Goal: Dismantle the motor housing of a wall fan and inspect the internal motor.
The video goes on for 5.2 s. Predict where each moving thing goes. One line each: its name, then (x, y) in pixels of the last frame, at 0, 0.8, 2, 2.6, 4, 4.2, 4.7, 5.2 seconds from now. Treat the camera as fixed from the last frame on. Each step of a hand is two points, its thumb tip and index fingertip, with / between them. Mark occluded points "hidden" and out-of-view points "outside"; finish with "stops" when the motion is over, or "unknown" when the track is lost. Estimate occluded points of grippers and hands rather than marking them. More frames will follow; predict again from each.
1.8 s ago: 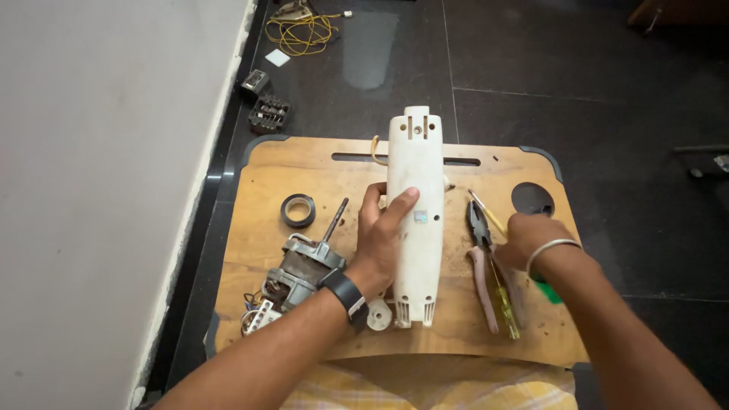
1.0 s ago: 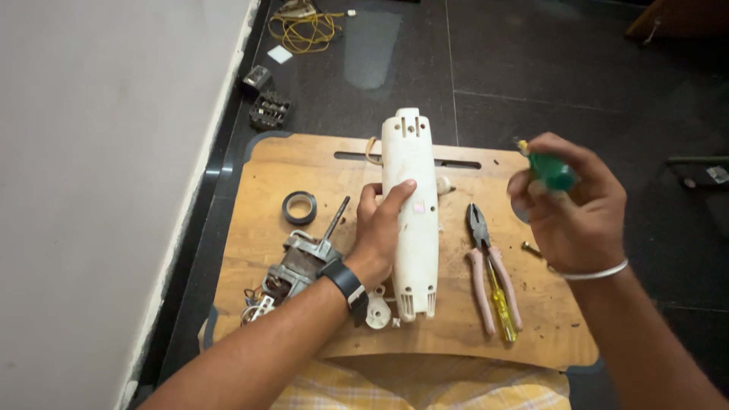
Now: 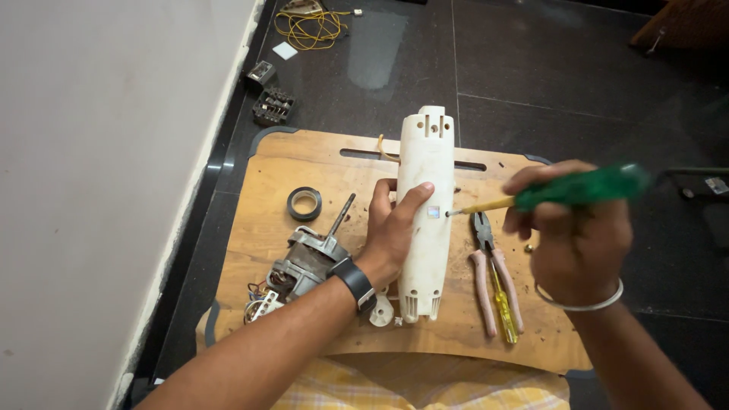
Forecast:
white plastic fan housing: (426, 214) (422, 216) (429, 217) (431, 221) (431, 226) stops
green-handled screwdriver with yellow shaft: (535, 197) (535, 207) (542, 239) (552, 250) (544, 250) (542, 262) (541, 246) (547, 259)
left hand: (427, 185)/(415, 187) (428, 185)/(413, 186) (442, 190)/(415, 187) (447, 196)/(418, 187) (449, 204)/(418, 192) stops
right hand: (544, 197)/(541, 177) (586, 216)/(566, 197) (555, 263)/(554, 231) (566, 268)/(565, 247) (555, 267)/(564, 243) (555, 271)/(553, 262) (552, 250)/(566, 237) (549, 289)/(556, 241)

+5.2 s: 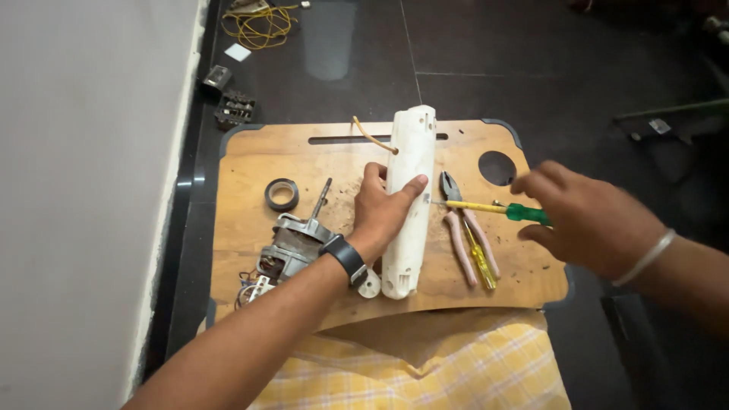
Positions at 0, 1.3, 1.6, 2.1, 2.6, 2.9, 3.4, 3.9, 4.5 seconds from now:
green-handled screwdriver with yellow shaft: (514, 212) (508, 215) (509, 217) (510, 215) (510, 203) (504, 209) (502, 204) (506, 205) (507, 208)
right hand: (519, 238)/(520, 193) (516, 239)/(532, 208) (527, 208)/(529, 228) (526, 233)/(531, 210) (526, 226)/(527, 197) (515, 204)/(527, 211) (523, 196)/(523, 215) (522, 214)/(526, 202) (547, 225)/(525, 198)

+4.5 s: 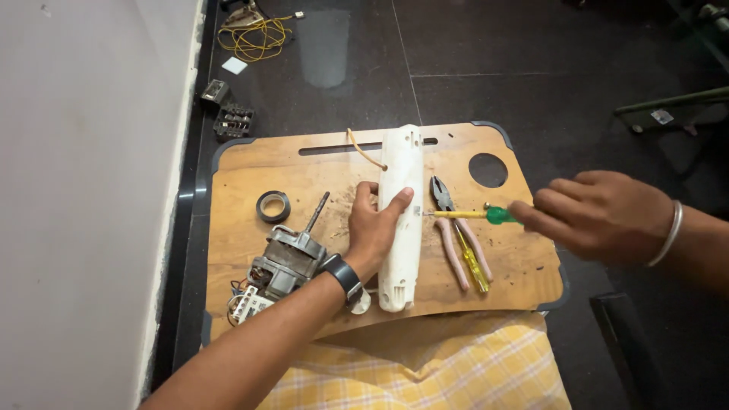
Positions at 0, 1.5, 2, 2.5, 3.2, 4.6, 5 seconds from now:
white plastic fan housing: (401, 219) (407, 208) (403, 208) (412, 210) (416, 214) stops
green-handled screwdriver with yellow shaft: (497, 215) (506, 232) (548, 231) (520, 245) (510, 242) (522, 245) (520, 244)
left hand: (408, 192)/(388, 194) (419, 188)/(396, 182) (412, 186)/(389, 182) (416, 190)/(400, 180) (423, 196)/(406, 184) (431, 200)/(406, 191) (430, 195)/(407, 190)
right hand: (537, 231)/(514, 205) (550, 266)/(582, 260) (606, 246)/(609, 245) (572, 291)/(567, 243) (586, 300)/(559, 259) (545, 253)/(551, 254) (559, 286)/(558, 249)

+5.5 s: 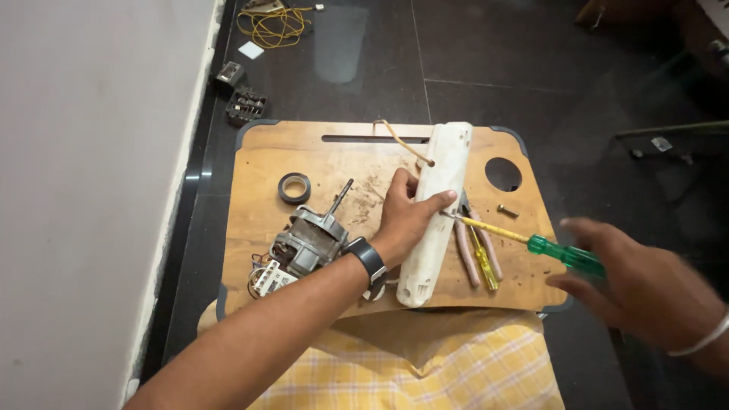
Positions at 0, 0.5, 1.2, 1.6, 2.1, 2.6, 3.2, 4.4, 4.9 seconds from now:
white plastic fan housing: (435, 214) (436, 215) (442, 212) (449, 210) (453, 207) (453, 208) (441, 210) stops
green-handled screwdriver with yellow shaft: (536, 244) (541, 242) (543, 244) (569, 298) (522, 305) (514, 266) (527, 252) (537, 248) (535, 252)
right hand: (560, 283)/(573, 233) (560, 258)/(567, 247) (591, 289)/(557, 251) (587, 349)/(586, 317) (541, 356)/(543, 317) (537, 303)/(536, 268) (553, 280)/(564, 261) (599, 260)/(614, 296) (600, 302)/(590, 267)

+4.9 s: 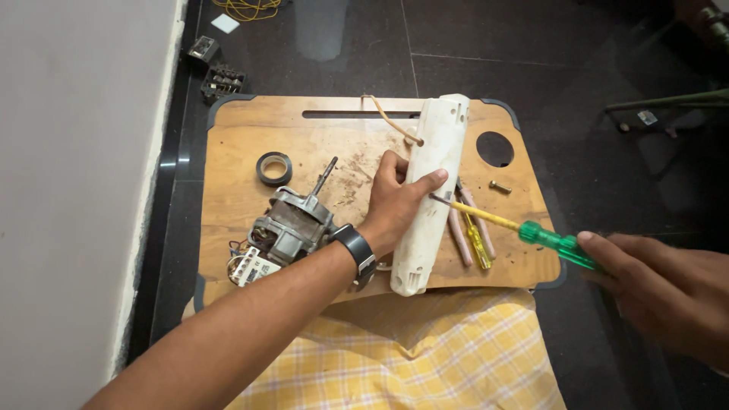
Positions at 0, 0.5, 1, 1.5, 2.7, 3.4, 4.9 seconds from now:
green-handled screwdriver with yellow shaft: (530, 232) (530, 228) (523, 219) (513, 195) (510, 213) (528, 217) (469, 232)
left hand: (441, 173)/(416, 169) (441, 173)/(414, 171) (438, 170)/(412, 169) (425, 164)/(398, 167) (432, 169)/(405, 168) (443, 174)/(414, 172) (427, 151)/(445, 154)
right hand: (594, 282)/(585, 247) (596, 274)/(611, 254) (573, 259)/(602, 234) (567, 238)/(584, 188) (581, 202)/(583, 248) (574, 205)/(568, 246) (417, 211)/(442, 190)

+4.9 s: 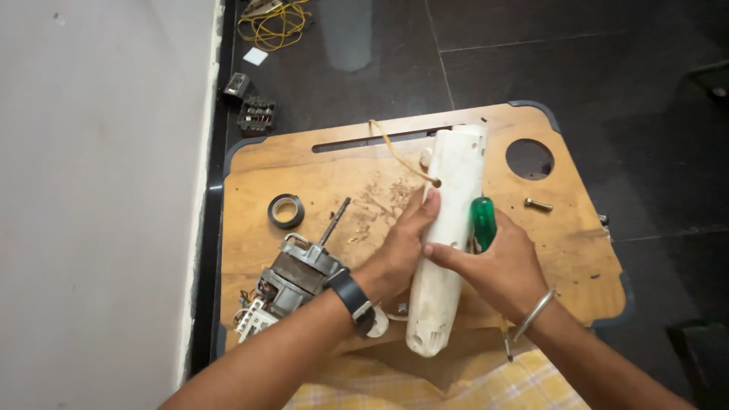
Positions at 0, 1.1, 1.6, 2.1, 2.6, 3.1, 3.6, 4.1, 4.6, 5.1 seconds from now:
white plastic fan housing: (448, 237) (454, 234) (462, 226) (463, 226) (455, 228) (437, 228) (433, 237) (434, 237) (434, 236) (426, 232)
green-handled screwdriver with yellow shaft: (493, 273) (492, 258) (508, 257) (509, 258) (500, 262) (514, 256) (598, 231) (543, 264) (485, 293) (485, 261)
left hand: (431, 187)/(457, 183) (435, 193)/(459, 198) (443, 199)/(441, 177) (444, 203)/(439, 179) (435, 199)/(438, 173) (444, 208)/(447, 193) (432, 210)/(448, 203) (432, 208)/(444, 199) (437, 207)/(449, 200) (430, 201)/(432, 186)
right hand: (428, 254)/(459, 222) (441, 254)/(458, 237) (470, 255)/(478, 240) (477, 255)/(482, 236) (457, 254)/(466, 240) (458, 250)/(480, 240) (688, 199)/(672, 239) (638, 271)/(590, 288) (454, 300)/(488, 327) (536, 313)/(513, 278)

